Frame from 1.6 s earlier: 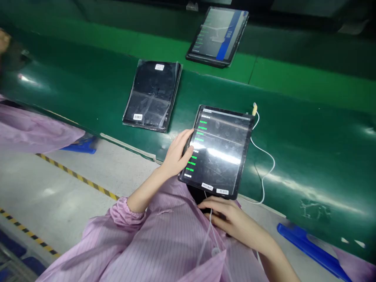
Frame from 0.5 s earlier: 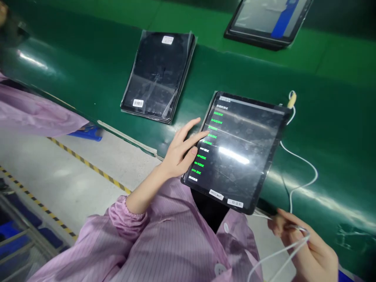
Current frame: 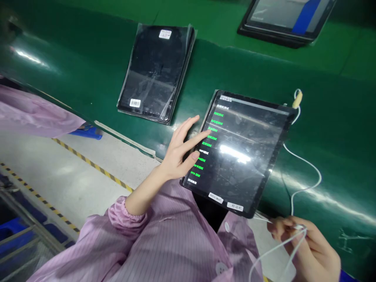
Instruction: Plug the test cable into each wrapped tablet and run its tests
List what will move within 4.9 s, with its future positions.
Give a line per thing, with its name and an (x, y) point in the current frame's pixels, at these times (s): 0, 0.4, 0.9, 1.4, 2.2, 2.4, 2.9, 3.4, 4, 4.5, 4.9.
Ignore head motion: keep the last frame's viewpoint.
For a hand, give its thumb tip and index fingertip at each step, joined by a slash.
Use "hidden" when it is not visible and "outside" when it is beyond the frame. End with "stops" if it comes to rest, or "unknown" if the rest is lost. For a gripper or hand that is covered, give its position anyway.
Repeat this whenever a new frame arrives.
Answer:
black tablet with two bottom labels: (238, 154) (238, 154) (238, 154) (238, 154) (238, 154) (238, 154) (238, 154) (238, 154) (234, 157) (233, 156) (226, 160)
white test cable with yellow plug: (292, 210) (293, 211) (301, 219) (297, 222) (297, 220) (296, 220) (296, 218) (296, 218) (293, 217) (292, 216) (266, 189)
left hand: (199, 155)/(215, 132) (198, 150)/(209, 121) (206, 155)/(209, 124) (211, 168)/(211, 124) (211, 177)/(207, 123) (208, 178)/(207, 124) (203, 174)/(207, 124) (199, 180)/(210, 125) (205, 206)/(201, 137) (208, 201)/(199, 140) (194, 185)/(192, 145)
right hand: (287, 225)/(281, 224) (283, 223)/(277, 226) (287, 258)/(279, 256) outside/(274, 272) (280, 263)/(267, 256) (283, 263)/(268, 256) (282, 264)/(267, 257) (279, 260)/(265, 253) (304, 96)/(291, 118) (274, 101)/(286, 112) outside

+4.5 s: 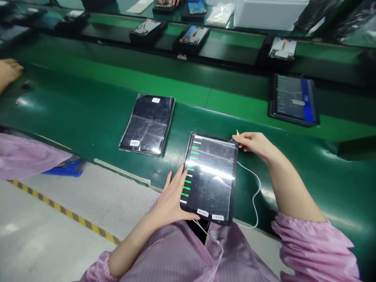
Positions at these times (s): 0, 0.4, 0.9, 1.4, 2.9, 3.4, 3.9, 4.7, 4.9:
black tablet with two bottom labels: (210, 176) (207, 180) (212, 161) (238, 112) (292, 84) (299, 103) stops
white test cable with yellow plug: (257, 217) (241, 200) (244, 194) (249, 189) (264, 192) (253, 223) (316, 270) (313, 234) (319, 236)
tablet with blue T80 stripe: (294, 99) (294, 99) (294, 99) (294, 99) (328, 94) (241, 144) (229, 163) (230, 168) (227, 170)
left hand: (199, 221)/(185, 167) (186, 209)/(180, 171) (190, 184)/(186, 154) (217, 136)/(213, 108) (250, 108)/(240, 106) (208, 124)/(238, 129) (196, 150)/(226, 160) (197, 154)/(222, 164) (195, 154)/(218, 166)
right hand: (227, 137)/(236, 143) (278, 123)/(283, 125) (308, 135)/(317, 131) (322, 125)/(310, 125) (338, 100)/(330, 117) (249, 192)/(248, 195) (243, 202)/(215, 197) (259, 196)/(230, 191) (263, 193)/(237, 182)

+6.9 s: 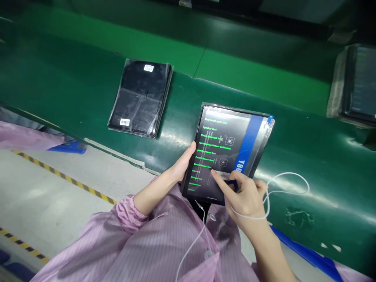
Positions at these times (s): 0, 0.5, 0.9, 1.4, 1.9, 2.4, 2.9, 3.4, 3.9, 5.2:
white test cable with yellow plug: (267, 196) (263, 198) (267, 195) (257, 198) (280, 191) (272, 196) (288, 191) (269, 191) (281, 172) (294, 194)
tablet with blue T80 stripe: (226, 154) (227, 154) (228, 155) (227, 152) (227, 157) (227, 157) (226, 157) (224, 156) (222, 157) (351, 68)
left hand: (196, 140)/(215, 151) (196, 138)/(218, 151) (197, 140)/(218, 153) (198, 139)/(218, 154) (198, 140)/(218, 154) (197, 140)/(220, 155) (197, 139)/(219, 153) (196, 140)/(219, 151) (197, 138)/(217, 148) (320, 36)/(309, 41)
right hand: (236, 184)/(211, 172) (231, 196)/(207, 189) (234, 186)/(209, 174) (225, 200)/(204, 195) (244, 174)/(219, 168) (230, 181)/(213, 179) (247, 159)/(227, 147) (224, 170)/(210, 169) (242, 149)/(223, 138) outside

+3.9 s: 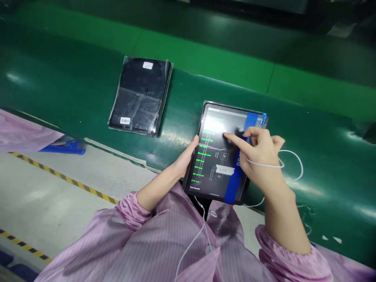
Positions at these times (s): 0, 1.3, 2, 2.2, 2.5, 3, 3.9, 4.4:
white test cable with yellow plug: (283, 166) (296, 189) (278, 184) (273, 177) (261, 161) (254, 175) (242, 198) (242, 197)
tablet with blue T80 stripe: (224, 153) (353, 60) outside stops
plastic-wrapped tablet with barcode label: (140, 96) (140, 96) (140, 96) (140, 96) (137, 101) (179, 124) (203, 134) (204, 134)
left hand: (198, 135)/(219, 144) (322, 29)/(310, 34) (103, 104)/(104, 101) (108, 105)/(110, 106) (119, 82)/(125, 83) (160, 112)/(159, 102) (179, 126)/(181, 114) (193, 156)/(181, 107)
right hand: (243, 145)/(224, 134) outside (340, 176)/(328, 167) unknown

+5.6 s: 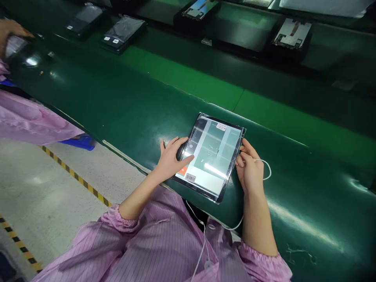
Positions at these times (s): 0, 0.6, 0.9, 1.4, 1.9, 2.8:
left hand: (193, 156)/(189, 141) (204, 168)/(190, 138) (196, 168)/(190, 138) (189, 154)/(189, 139) (206, 174)/(185, 135) (195, 194)/(177, 144)

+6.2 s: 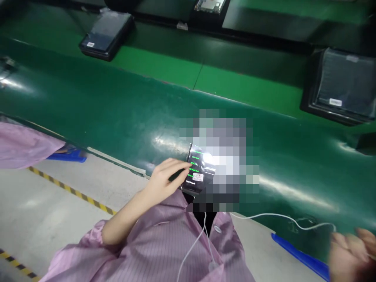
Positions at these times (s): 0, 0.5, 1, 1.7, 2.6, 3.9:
white test cable with yellow plug: hidden (257, 216) (258, 216) (263, 203) (253, 198) (258, 190)
left hand: (187, 171)/(194, 169) (185, 163)/(200, 155) (187, 154)/(198, 141) (190, 150)/(202, 138) (203, 197)/(189, 159) (198, 184)/(187, 156)

